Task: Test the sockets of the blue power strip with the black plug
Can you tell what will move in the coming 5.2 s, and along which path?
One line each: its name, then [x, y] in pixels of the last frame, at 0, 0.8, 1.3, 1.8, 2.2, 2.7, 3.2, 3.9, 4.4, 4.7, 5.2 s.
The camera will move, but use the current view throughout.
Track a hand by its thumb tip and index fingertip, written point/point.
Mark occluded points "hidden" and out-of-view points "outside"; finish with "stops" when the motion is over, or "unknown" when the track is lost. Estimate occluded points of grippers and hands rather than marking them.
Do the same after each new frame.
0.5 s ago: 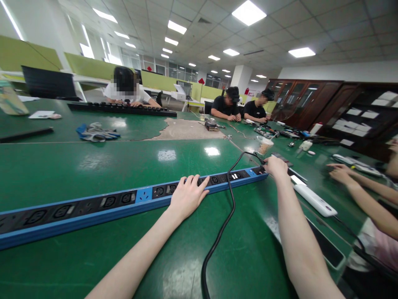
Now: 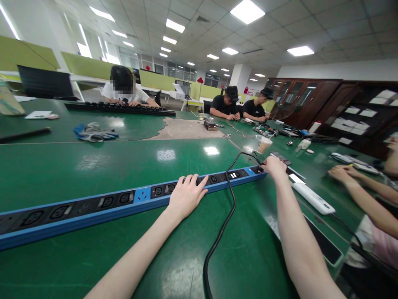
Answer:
right hand: [263, 167]/[266, 164] [263, 167]/[266, 163] [263, 167]/[265, 163] [263, 167]/[265, 163] [259, 164]/[264, 165] [259, 162]/[264, 165] [260, 162]/[264, 164] [260, 163]/[265, 164] [287, 196]/[298, 192] [289, 206]/[302, 208] [262, 166]/[264, 165]

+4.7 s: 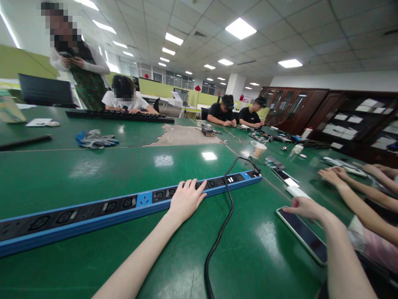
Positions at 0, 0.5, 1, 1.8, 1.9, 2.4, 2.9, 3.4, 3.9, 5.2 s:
black plug with power cord: [257, 171] [257, 171] [256, 170] [226, 170] [217, 174] [166, 167] [111, 169] outside outside outside
left hand: [204, 194]/[207, 181] [205, 194]/[207, 182] [205, 194]/[207, 181] [201, 190]/[203, 181] [193, 182]/[197, 178] [134, 277]/[144, 280] outside outside outside outside
right hand: [284, 208]/[295, 210] [258, 171]/[260, 169] [256, 165]/[261, 167] [222, 168]/[225, 169] [215, 170]/[217, 170] [189, 163]/[190, 159] [138, 165]/[143, 160] outside/[9, 204] outside outside

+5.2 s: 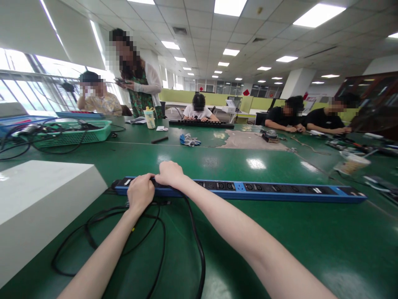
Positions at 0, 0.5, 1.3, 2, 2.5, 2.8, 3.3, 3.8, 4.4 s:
right hand: [156, 177]/[161, 175] [153, 175]/[160, 172] [156, 177]/[159, 175] [157, 180]/[156, 182] [155, 183]/[156, 185] [155, 182]/[154, 184] [155, 182]/[157, 185] [158, 183]/[158, 182] [160, 183]/[159, 182]

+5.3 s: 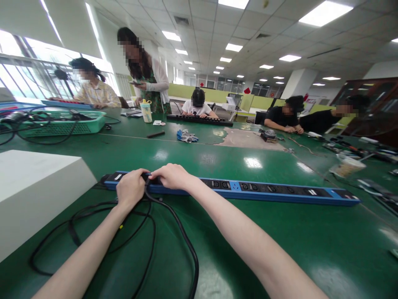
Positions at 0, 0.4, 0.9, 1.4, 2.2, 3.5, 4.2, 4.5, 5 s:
black plug with power cord: [148, 178] [145, 180] [149, 178] [173, 152] [195, 146] [179, 176] [166, 172] stops
left hand: [143, 176]/[148, 174] [143, 178]/[145, 178] [145, 176]/[148, 175] [142, 177]/[149, 174] [206, 188]/[209, 191] [143, 164]/[147, 167] [141, 172]/[145, 171] stops
right hand: [160, 178]/[151, 180] [143, 181]/[147, 174] [148, 175]/[152, 173] [171, 147]/[168, 149] [198, 144]/[197, 141] [174, 168]/[177, 171] [160, 166]/[166, 172] stops

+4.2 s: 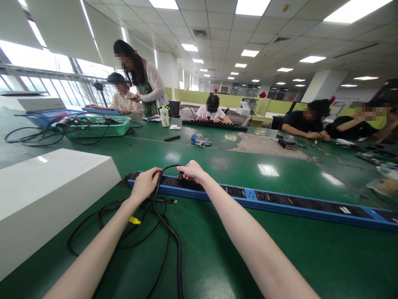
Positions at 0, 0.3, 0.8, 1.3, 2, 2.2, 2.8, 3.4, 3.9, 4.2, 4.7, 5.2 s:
right hand: [177, 168]/[182, 175] [176, 168]/[180, 173] [178, 168]/[183, 173] [173, 173]/[181, 177] [174, 178]/[186, 178] [174, 179]/[186, 178] [174, 178]/[187, 178] [174, 179]/[186, 180] [176, 172]/[185, 178] [178, 170]/[185, 177] [178, 169]/[185, 177] [188, 164]/[191, 172]

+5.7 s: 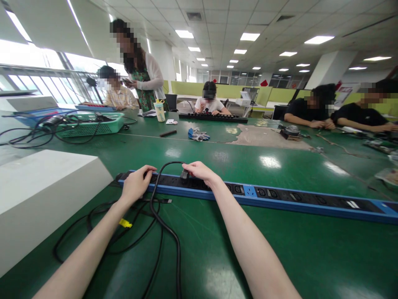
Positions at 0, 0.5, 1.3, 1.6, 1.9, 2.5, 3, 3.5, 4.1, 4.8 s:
black plug with power cord: [185, 174] [185, 175] [185, 179] [185, 179] [184, 179] [185, 180] [185, 179] [186, 179] [187, 177] [231, 172]
left hand: [152, 171]/[155, 171] [152, 171]/[155, 170] [152, 171]/[155, 170] [156, 172]/[160, 171] [161, 173]/[165, 171] stops
right hand: [182, 165]/[187, 174] [181, 165]/[189, 175] [181, 176]/[190, 177] [181, 178]/[190, 177] [180, 178]/[190, 177] [180, 178]/[191, 177] [181, 172]/[188, 177] [183, 172]/[192, 177] [184, 170]/[190, 176] [231, 161]/[233, 169]

